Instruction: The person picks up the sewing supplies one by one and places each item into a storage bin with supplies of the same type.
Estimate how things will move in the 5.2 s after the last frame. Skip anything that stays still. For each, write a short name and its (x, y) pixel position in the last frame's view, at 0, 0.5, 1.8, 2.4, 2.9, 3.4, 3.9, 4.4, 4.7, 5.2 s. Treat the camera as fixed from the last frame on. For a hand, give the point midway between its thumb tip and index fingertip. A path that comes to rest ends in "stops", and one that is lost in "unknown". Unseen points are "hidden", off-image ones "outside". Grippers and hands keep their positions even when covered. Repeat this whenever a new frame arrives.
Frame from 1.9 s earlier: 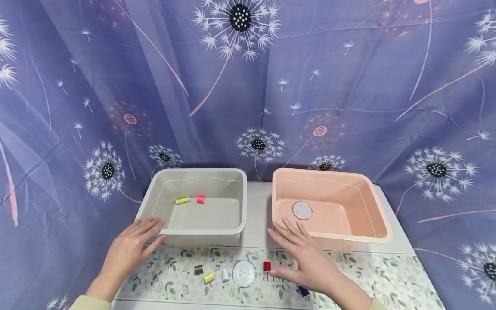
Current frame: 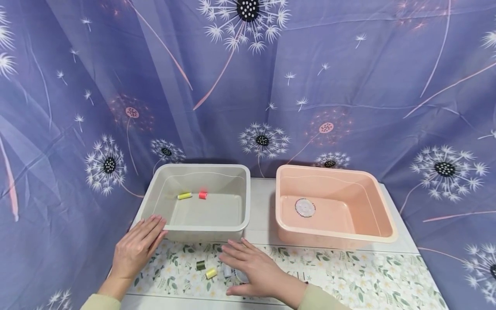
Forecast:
right hand: (225, 275) (216, 275) (204, 274) (203, 273) (200, 273) (198, 270) stops

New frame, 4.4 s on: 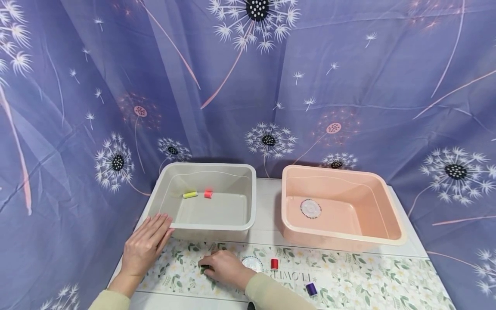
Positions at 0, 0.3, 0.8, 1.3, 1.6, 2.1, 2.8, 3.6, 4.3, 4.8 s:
dark green thread spool: (205, 268) (204, 269) (201, 267) (200, 267) (199, 268) (200, 257) (203, 224) (205, 197) (204, 188) (204, 187)
right hand: (203, 268) (201, 270) (200, 268) (198, 268) (197, 268) (198, 257) (203, 223) (205, 195) (204, 188) (206, 190)

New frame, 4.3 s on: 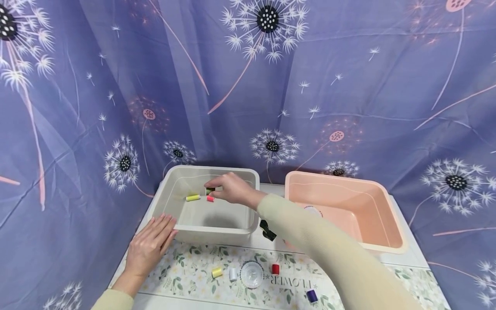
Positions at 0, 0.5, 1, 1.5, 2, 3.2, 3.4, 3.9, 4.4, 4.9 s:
dark green thread spool: (210, 190) (210, 190) (211, 189) (211, 190) (220, 209) stops
right hand: (209, 191) (210, 193) (214, 194) (215, 195) (212, 192) (217, 202) (218, 205) (223, 225) (222, 248) (224, 268)

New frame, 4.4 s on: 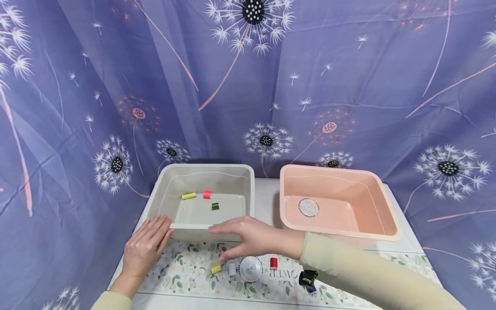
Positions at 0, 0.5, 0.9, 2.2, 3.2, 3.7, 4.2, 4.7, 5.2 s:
right hand: (217, 245) (220, 265) (220, 275) (221, 273) (219, 269) (217, 267) stops

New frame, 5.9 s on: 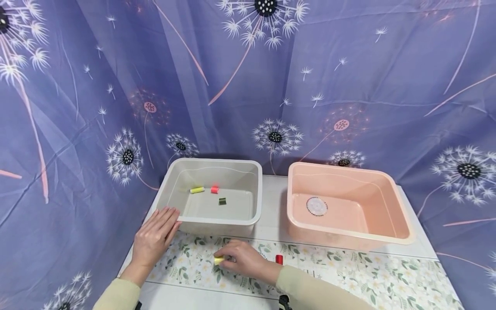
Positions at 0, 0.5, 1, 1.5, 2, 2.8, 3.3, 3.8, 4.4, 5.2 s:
pale yellow thread spool: (219, 260) (218, 261) (218, 259) (226, 234) (235, 207) (225, 185) (221, 179) (216, 177) (217, 175) (228, 192)
right hand: (219, 261) (219, 262) (218, 260) (228, 235) (235, 209) (227, 187) (224, 181) (218, 180) (220, 179) (226, 181)

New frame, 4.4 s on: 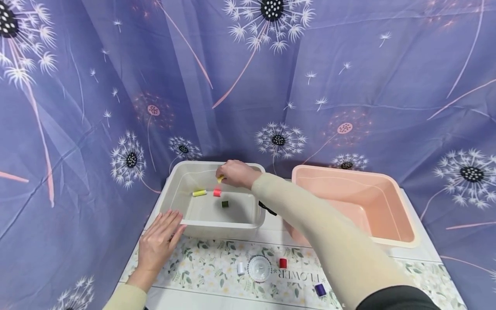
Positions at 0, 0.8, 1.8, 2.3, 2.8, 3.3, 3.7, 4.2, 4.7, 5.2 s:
pale yellow thread spool: (221, 178) (232, 195) stops
right hand: (224, 182) (229, 184) (231, 187) (235, 197) (239, 215) (243, 231) (246, 242) (247, 255) (243, 263) (243, 266)

